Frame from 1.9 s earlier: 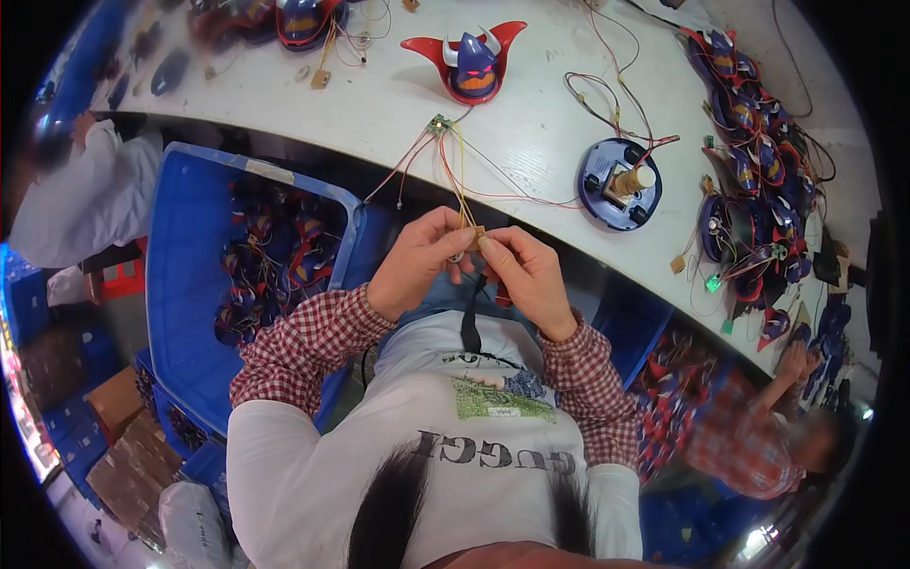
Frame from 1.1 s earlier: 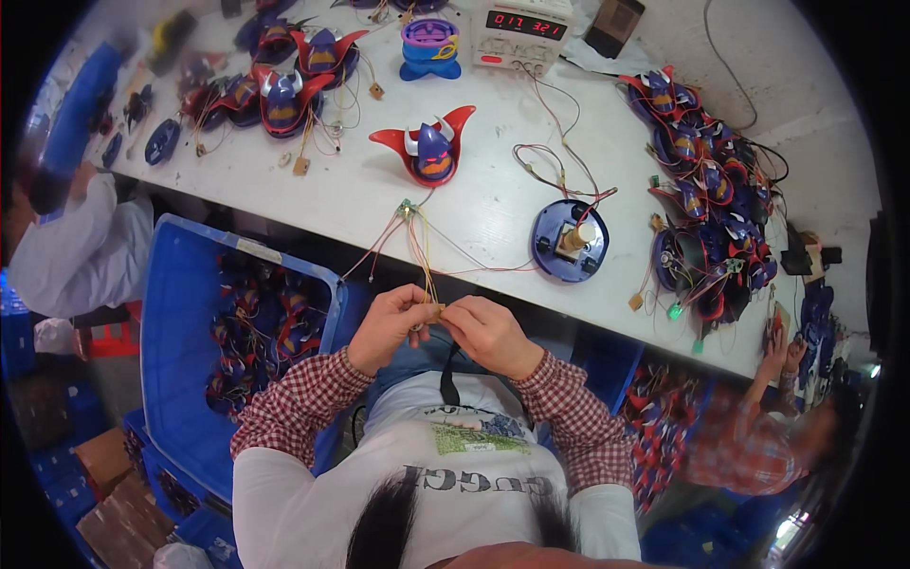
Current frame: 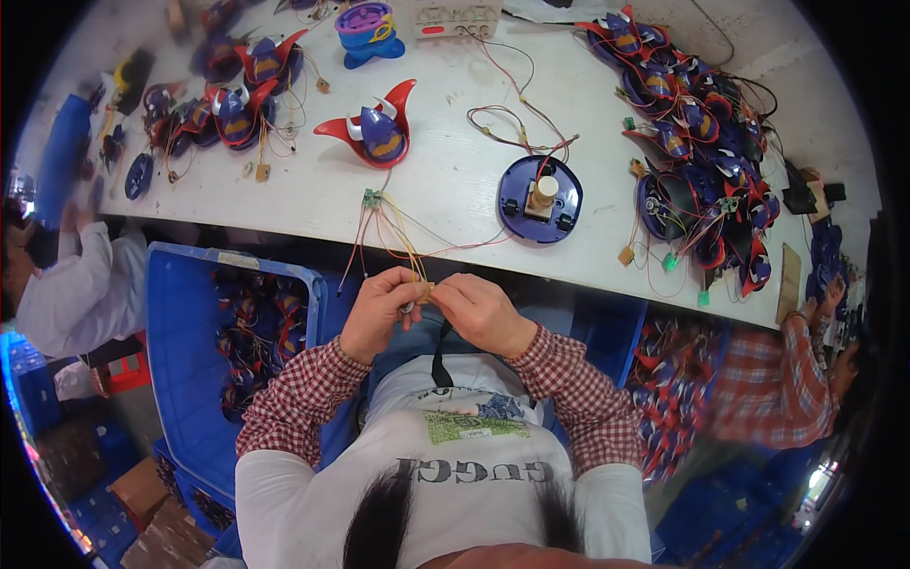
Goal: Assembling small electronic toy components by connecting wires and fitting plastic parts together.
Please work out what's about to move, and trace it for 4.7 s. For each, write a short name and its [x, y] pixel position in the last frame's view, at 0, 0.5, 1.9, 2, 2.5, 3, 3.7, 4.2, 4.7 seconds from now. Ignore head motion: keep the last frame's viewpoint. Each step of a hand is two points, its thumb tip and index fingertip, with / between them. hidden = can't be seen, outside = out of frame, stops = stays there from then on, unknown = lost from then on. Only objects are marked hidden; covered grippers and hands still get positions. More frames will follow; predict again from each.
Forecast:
purple horned toy head with red collar: [378, 134] [378, 134] [378, 134] [378, 134] [373, 125] [525, 185] [204, 305] [255, 382] hidden
round blue toy base: [539, 199] [539, 199] [539, 199] [539, 199] [539, 199] [538, 216] [233, 324] hidden hidden
small wired circuit board: [427, 292] [435, 293] [400, 282] [398, 282] [389, 284] [561, 283] [287, 381] hidden hidden
wired battery test plug with white knob: [543, 195] [543, 195] [629, 144] [624, 148] [615, 146] stops
left hand: [421, 287]/[424, 287] [426, 287]/[429, 288] [491, 249]/[467, 183] [425, 219]/[381, 173] [394, 142]/[361, 131] [518, 207]/[515, 163] [228, 331]/[199, 279] [260, 353]/[252, 340] [551, 262]/[561, 242]
right hand: [443, 301]/[436, 294] [449, 302]/[442, 295] [616, 141]/[628, 140] [613, 143]/[626, 142] [381, 212]/[388, 198] [560, 186]/[565, 174] [383, 256]/[366, 206] [432, 289]/[433, 267] [724, 187]/[722, 178]

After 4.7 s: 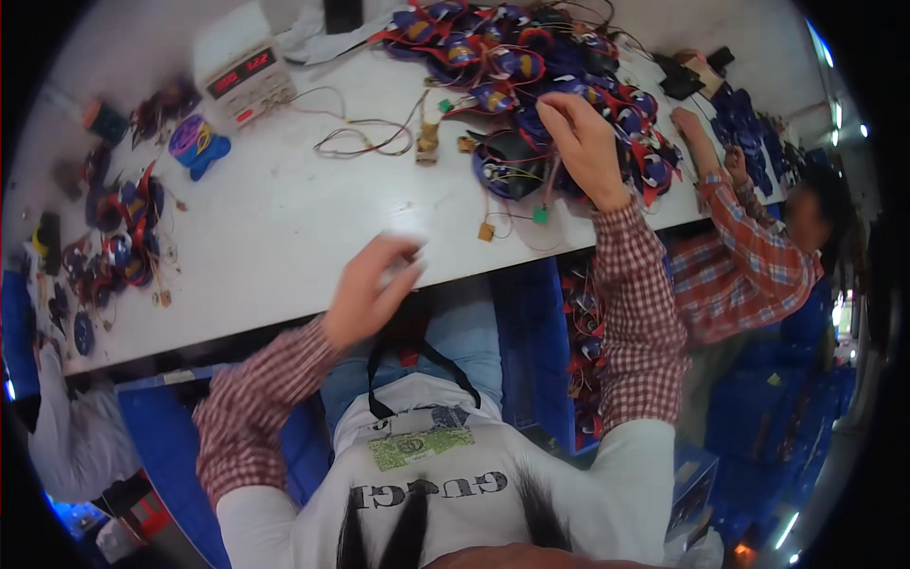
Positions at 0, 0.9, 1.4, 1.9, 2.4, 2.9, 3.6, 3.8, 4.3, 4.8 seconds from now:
wired battery test plug with white knob: [428, 141] [428, 141] [428, 141] [428, 141] [428, 141] [428, 141] [428, 141] [428, 141] [428, 141] [365, 139]
purple horned toy head with red collar: hidden [582, 183] [668, 175] [684, 165] [814, 206] [586, 284] [227, 215] [228, 222] [207, 258] [207, 258]
round blue toy base: hidden [555, 169] [586, 169] [613, 148] [629, 25] [288, 185] [276, 188] [276, 188] [276, 188] [321, 181]
small wired circuit board: hidden [531, 214] [622, 258] [625, 261] hidden hidden [295, 354] [320, 340] hidden hidden
left hand: [406, 273]/[408, 250] [570, 134]/[554, 113] [587, 149]/[584, 131] [602, 113]/[583, 98] [602, 25]/[577, 19] [252, 221]/[249, 213] [203, 330]/[199, 320] [242, 346]/[236, 336] [300, 263]/[290, 243] [297, 194]/[289, 189]
right hand: [555, 114]/[552, 106] [577, 201]/[582, 163] [656, 193]/[671, 154] [684, 183]/[687, 139] [793, 210]/[833, 191] [602, 223]/[605, 257] [232, 234]/[221, 237] [231, 243]/[220, 241] [400, 121]/[416, 83] [377, 115]/[376, 118]

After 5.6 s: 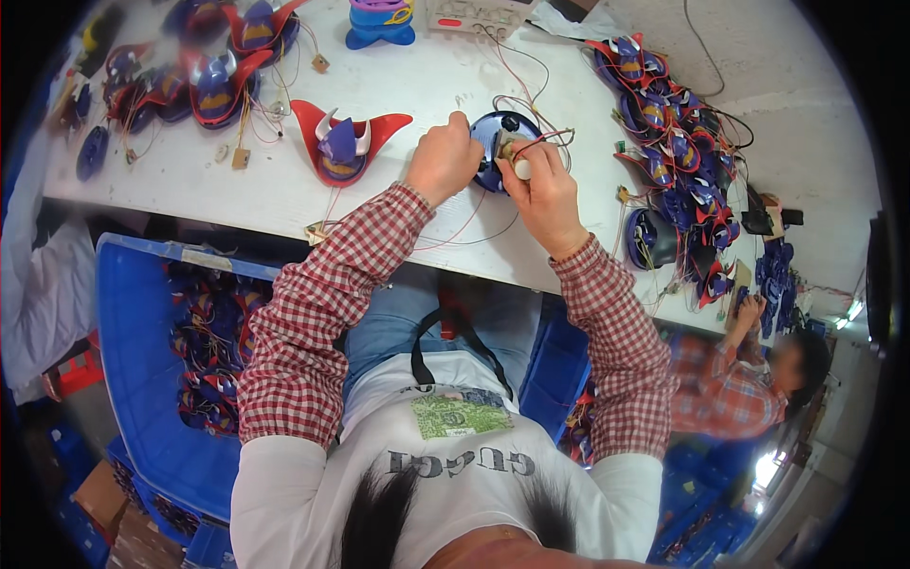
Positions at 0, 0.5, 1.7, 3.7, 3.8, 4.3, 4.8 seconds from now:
small wired circuit board: hidden hidden [388, 282] [461, 278] [459, 275] [451, 282] [440, 285]
left hand: [470, 143]/[461, 138] [475, 140]/[463, 137] [344, 314]/[342, 296] [370, 232]/[364, 223] [372, 241]/[362, 221] [370, 251]/[346, 230] [404, 312]/[409, 299]
right hand: [507, 162]/[517, 149] [510, 150]/[524, 147] [395, 301]/[398, 272] [470, 266]/[463, 264] [470, 266]/[462, 263] [460, 272]/[452, 270] [445, 286]/[444, 276]

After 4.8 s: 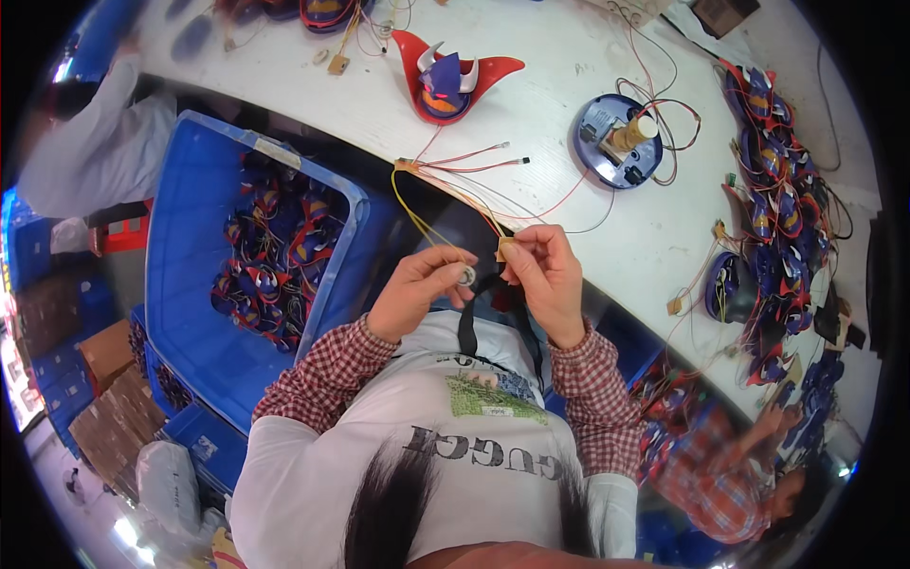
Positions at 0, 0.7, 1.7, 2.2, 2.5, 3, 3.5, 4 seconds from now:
wired battery test plug with white knob: [630, 135] [630, 135] [630, 135] [630, 135] [630, 135] [630, 135] [630, 138] [620, 151]
small wired circuit board: [505, 249] [480, 258] [500, 251] [519, 235] [518, 234] [525, 202] [552, 178] hidden
left hand: [458, 265]/[469, 253] [470, 257]/[469, 259] [493, 249]/[493, 254] [512, 236]/[512, 240] [512, 233]/[512, 237] [515, 202]/[516, 205] [554, 208]/[551, 153] [599, 174]/[596, 94]
right hand: [509, 251]/[511, 241] [491, 272]/[489, 258] [507, 269]/[506, 261] [528, 256]/[529, 243] [527, 255]/[528, 242] [535, 230]/[538, 217] [631, 132]/[650, 117] [610, 145]/[625, 143]

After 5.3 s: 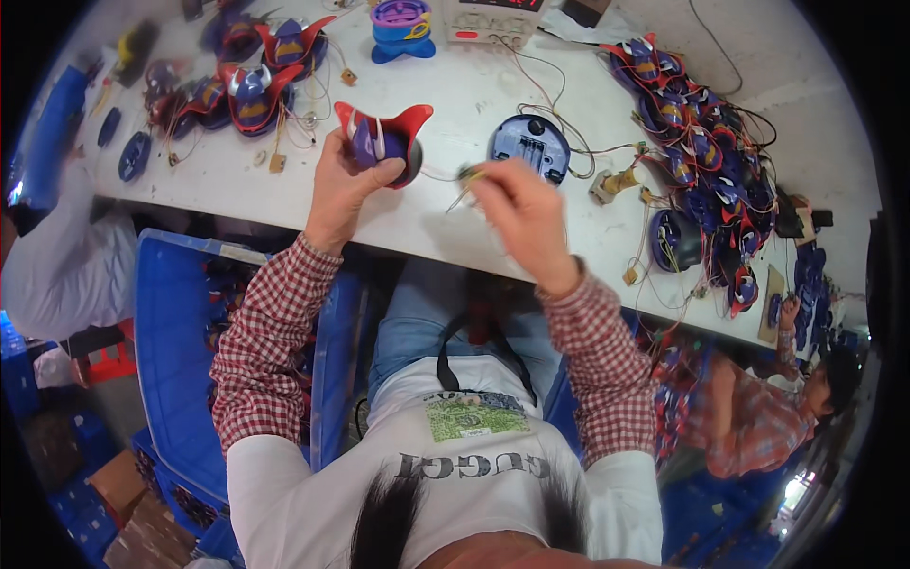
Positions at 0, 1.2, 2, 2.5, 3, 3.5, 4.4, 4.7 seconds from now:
purple horned toy head with red collar: [381, 144] [197, 279] hidden hidden hidden hidden hidden hidden
round blue toy base: [529, 152] [201, 248] hidden hidden hidden hidden hidden hidden
small wired circuit board: [468, 176] [278, 358] hidden hidden hidden hidden hidden hidden
purple horned toy head with red collar: [682, 239] [682, 239] [682, 239] [691, 248] [660, 246] [699, 250] [562, 249] [429, 235]
round blue toy base: [663, 240] [663, 240] [663, 240] [663, 240] [663, 240] [663, 240] [713, 252] [660, 268]
left hand: [398, 167]/[369, 130] [226, 316]/[177, 249] [190, 301]/[169, 314] [694, 266]/[709, 231] [653, 269]/[676, 227] [695, 255]/[722, 246] [554, 297]/[601, 236] [415, 288]/[460, 207]
right hand: [477, 187]/[473, 177] [437, 203]/[412, 171] [684, 271]/[685, 259] [690, 227]/[688, 228] [674, 228]/[668, 238] [654, 224]/[659, 214] [733, 256]/[731, 252] [690, 261]/[686, 251]

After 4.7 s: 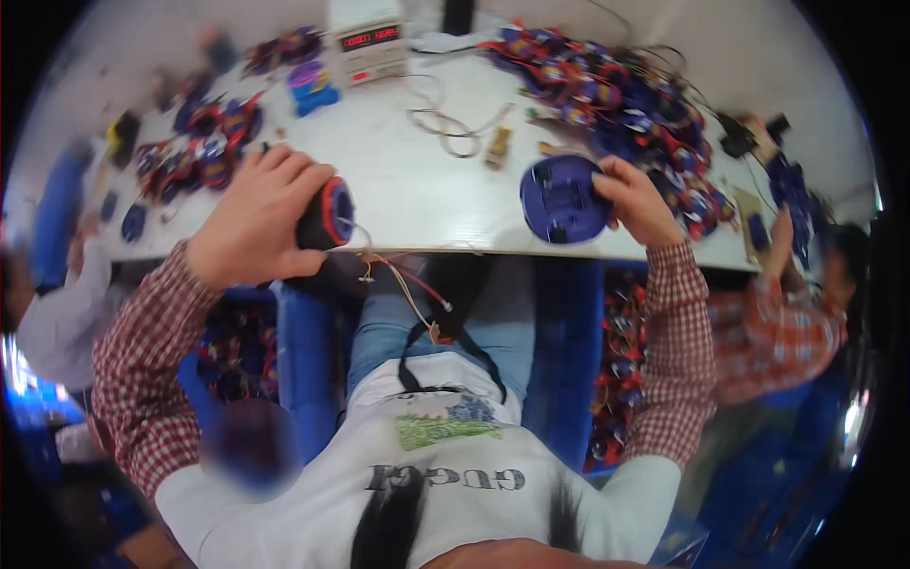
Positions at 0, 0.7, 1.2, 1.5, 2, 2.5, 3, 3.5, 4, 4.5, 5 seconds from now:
wired battery test plug with white knob: [499, 147] [499, 147] [499, 147] [499, 147] [506, 135] [476, 173] [473, 187] [476, 192] [464, 186] stops
purple horned toy head with red collar: [324, 213] [307, 174] [344, 165] [346, 158] [350, 137] [341, 134] stops
round blue toy base: [566, 199] [470, 198] [465, 194] [471, 197] [471, 197] [469, 195] [472, 194] [464, 195] stops
small wired circuit board: [435, 333] [376, 267] [336, 220] [336, 220] [336, 220] [336, 220] [336, 220] [336, 220] [357, 228] [330, 216] [326, 202]
left hand: [312, 249]/[326, 178] [323, 183]/[314, 173] [342, 146]/[334, 147] [323, 138]/[328, 138] [321, 129]/[322, 119] [446, 174]/[437, 160] [446, 186]/[444, 177] [440, 179]/[436, 168] [394, 266]/[389, 253] [377, 268]/[374, 255] [333, 200]/[324, 189]
right hand: [597, 182]/[592, 177] [458, 164]/[452, 143] [452, 203]/[448, 183] [530, 165]/[542, 150] [499, 129]/[507, 126] [476, 174]/[482, 163] [468, 206]/[466, 183] [472, 194]/[469, 177] [446, 271]/[446, 249] [385, 263]/[383, 252] [397, 248]/[395, 244]

